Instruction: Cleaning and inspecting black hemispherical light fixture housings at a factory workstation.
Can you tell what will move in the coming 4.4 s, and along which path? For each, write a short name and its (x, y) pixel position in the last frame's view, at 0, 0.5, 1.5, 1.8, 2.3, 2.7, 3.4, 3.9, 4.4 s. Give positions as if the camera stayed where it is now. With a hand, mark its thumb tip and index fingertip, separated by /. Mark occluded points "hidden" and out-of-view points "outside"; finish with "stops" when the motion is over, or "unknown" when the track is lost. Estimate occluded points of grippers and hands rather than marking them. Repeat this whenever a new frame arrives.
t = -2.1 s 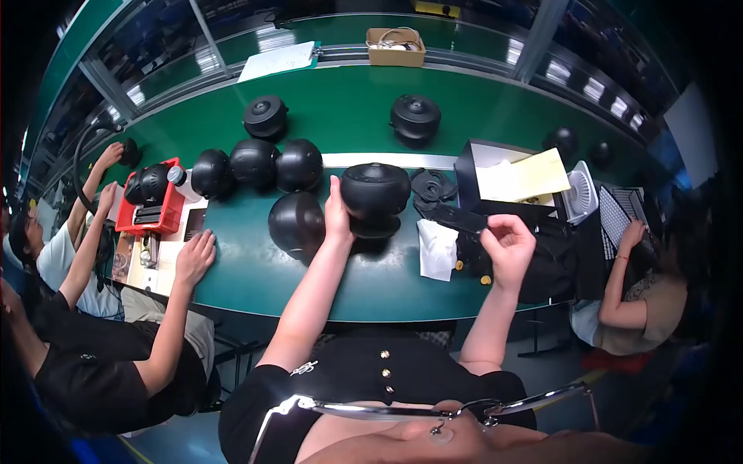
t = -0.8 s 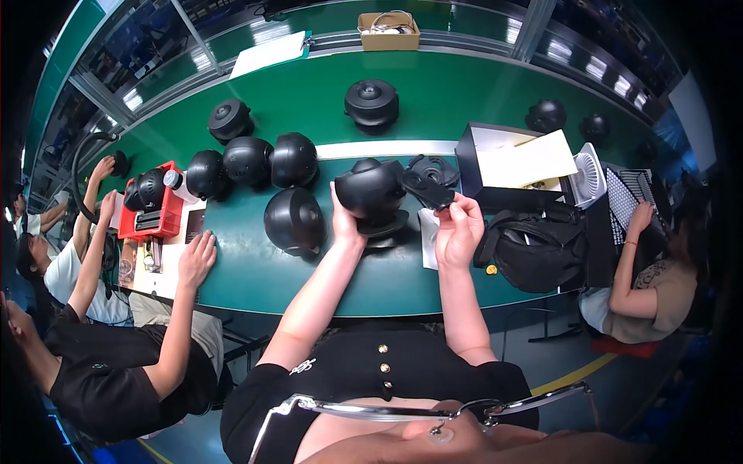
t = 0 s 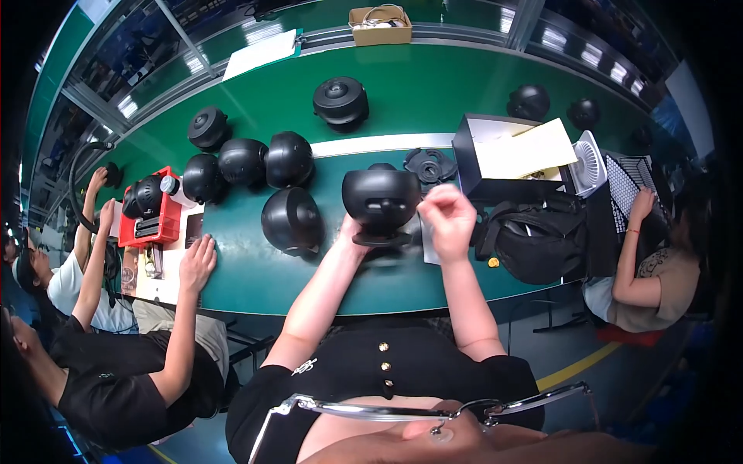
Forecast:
black round fixture housing: (381, 201) (392, 189) (355, 197) (357, 200) (345, 187) (314, 111) (282, 109) stops
black round fixture housing: (528, 103) (528, 103) (528, 103) (528, 103) (528, 103) (528, 103) (432, 102) (320, 210) (339, 217)
left hand: (365, 186)/(388, 182) (358, 206)/(354, 164) (386, 227)/(367, 191) (392, 227)/(370, 188) (331, 200)/(364, 180) (390, 212)/(381, 189) (400, 216)/(391, 194) (352, 194)/(348, 173) (330, 187)/(360, 183)
right hand: (419, 205)/(430, 203) (438, 184)/(405, 178) (383, 213)/(389, 176) (384, 215)/(383, 175) (405, 186)/(426, 146) (377, 102)/(406, 65) (446, 76)/(481, 66) (393, 177)/(378, 146) (420, 171)/(417, 171)

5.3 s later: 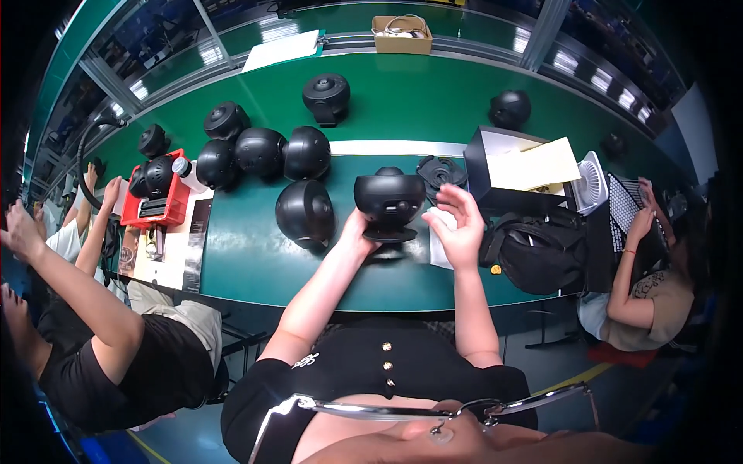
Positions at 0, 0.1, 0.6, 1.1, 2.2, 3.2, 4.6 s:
black round fixture housing: (389, 202) (398, 204) (399, 202) (386, 203) (377, 199) (385, 220) (293, 96)
black round fixture housing: (510, 109) (510, 109) (510, 109) (510, 109) (510, 109) (510, 109) (380, 121)
left hand: (370, 191)/(391, 189) (371, 191)/(399, 192) (407, 232)/(377, 171) (396, 229)/(372, 176) (374, 199)/(377, 185) (367, 194)/(360, 213) (364, 175)/(384, 171)
right hand: (419, 220)/(443, 185) (406, 228)/(441, 173) (403, 231)/(436, 176) (428, 196)/(425, 181) (450, 198)/(420, 187) (419, 202)/(412, 189) (401, 139)/(410, 100)

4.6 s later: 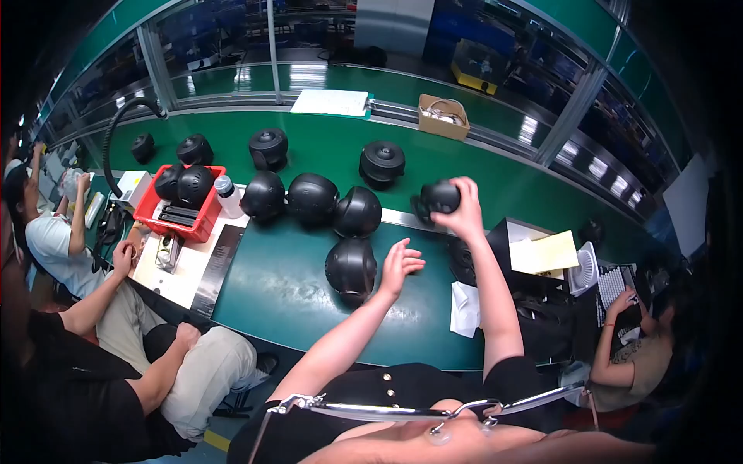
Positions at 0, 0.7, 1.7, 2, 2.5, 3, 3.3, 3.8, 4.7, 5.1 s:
black round fixture housing: (438, 201) (462, 273) (468, 268) (480, 259) (471, 268) (455, 228) (474, 183) (485, 189) stops
black round fixture housing: (351, 268) (351, 268) (351, 268) (351, 268) (351, 268) (351, 268) (350, 264) (405, 270) (377, 269) (397, 276)
left hand: (398, 244)/(413, 243) (400, 261)/(419, 258) (400, 259)/(429, 263) (433, 294)/(414, 246) (435, 297)/(428, 265) (418, 294)/(402, 258) (369, 283)/(316, 259) (369, 256)/(381, 233) (341, 250)/(362, 236) (362, 247)/(396, 253)
right hand: (438, 217)/(452, 184) (452, 290)/(463, 248) (465, 296)/(479, 272) (453, 285)/(463, 262) (449, 295)/(453, 267) (455, 239)/(463, 217) (459, 192)/(465, 167) (434, 249)/(418, 234) (489, 284)/(494, 277) (434, 288)/(451, 249)

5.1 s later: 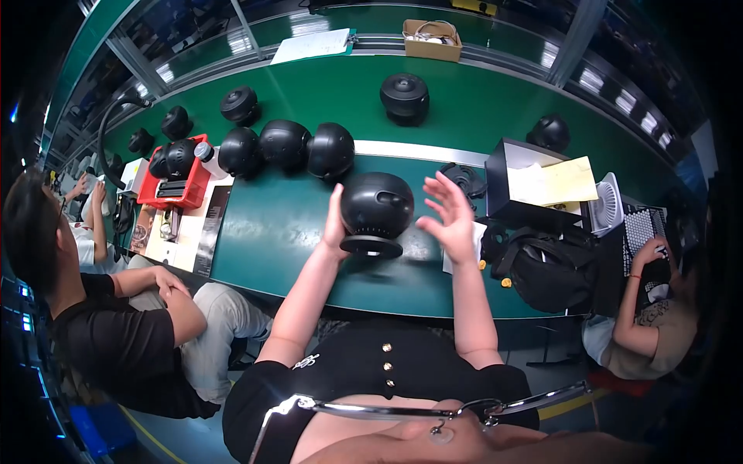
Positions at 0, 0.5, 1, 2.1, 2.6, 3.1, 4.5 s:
black round fixture housing: (376, 211) (405, 204) (396, 203) (374, 197) (383, 91) (357, 96) (357, 96)
black round fixture housing: (549, 133) (549, 133) (549, 133) (549, 133) (549, 133) (463, 111) (397, 205)
left hand: (337, 184)/(378, 186) (410, 246)/(388, 189) (381, 202)/(382, 201) (394, 227)/(392, 205) (362, 194)/(355, 174) (384, 202)/(381, 181) (334, 183)/(363, 180)
right hand: (414, 223)/(434, 178) (445, 201)/(419, 189) (438, 208)/(425, 188) (431, 203)/(416, 188) (411, 114)/(421, 86) (470, 112)/(501, 97) (416, 221)/(419, 208)

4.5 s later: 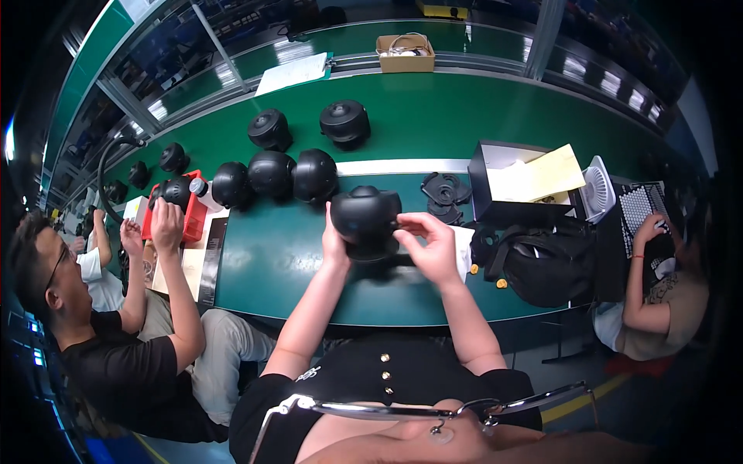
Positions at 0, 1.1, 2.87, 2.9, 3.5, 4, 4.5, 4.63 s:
black round fixture housing: (366, 220) (383, 202) (362, 99) stops
black round fixture housing: (315, 175) (315, 175) (378, 215) (379, 215) (375, 222) stops
left hand: (323, 206)/(352, 200) (359, 210)/(350, 183) (372, 229)/(353, 190) (371, 227)/(354, 189) (390, 131)/(356, 97) (353, 118)/(349, 104) (337, 188)/(346, 169) (371, 251)/(350, 188)
right hand: (403, 234)/(404, 220) (429, 201)/(417, 185) (410, 201)/(399, 206) (410, 202)/(399, 205) (401, 211)/(396, 207) (402, 215)/(398, 208) (409, 213)/(410, 208) (408, 222)/(409, 207)

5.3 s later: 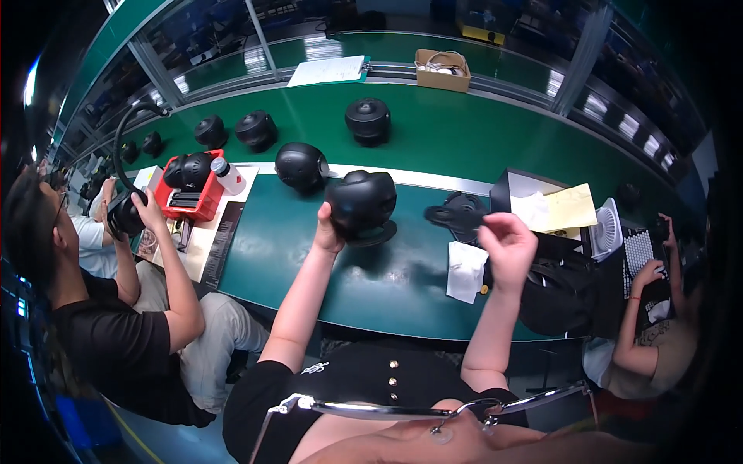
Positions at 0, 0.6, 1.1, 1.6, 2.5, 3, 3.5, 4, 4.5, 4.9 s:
black round fixture housing: (361, 206) (405, 229) (410, 229) (418, 230) (409, 234) (410, 244) (409, 239) (422, 235) (403, 232) (406, 235)
white cleaning cloth: (466, 271) (466, 271) (466, 271) (466, 271) (440, 225) (449, 219) (435, 252) (473, 258) stops
left hand: (323, 202)/(358, 182) (372, 199)/(388, 194) (376, 209)/(394, 210) (397, 240)/(387, 197) (410, 260)/(388, 196) (405, 221)/(407, 184) (399, 213)/(405, 211) (387, 239)/(388, 213) (395, 247)/(387, 219) (389, 244)/(385, 226)
right hand: (478, 228)/(484, 219) (418, 250)/(424, 202) (436, 254)/(434, 208) (460, 229)/(431, 214) (419, 258)/(439, 230) (411, 250)/(415, 222) (429, 285)/(422, 280) (420, 268)/(446, 226) (414, 273)/(455, 221) (446, 250)/(441, 221)

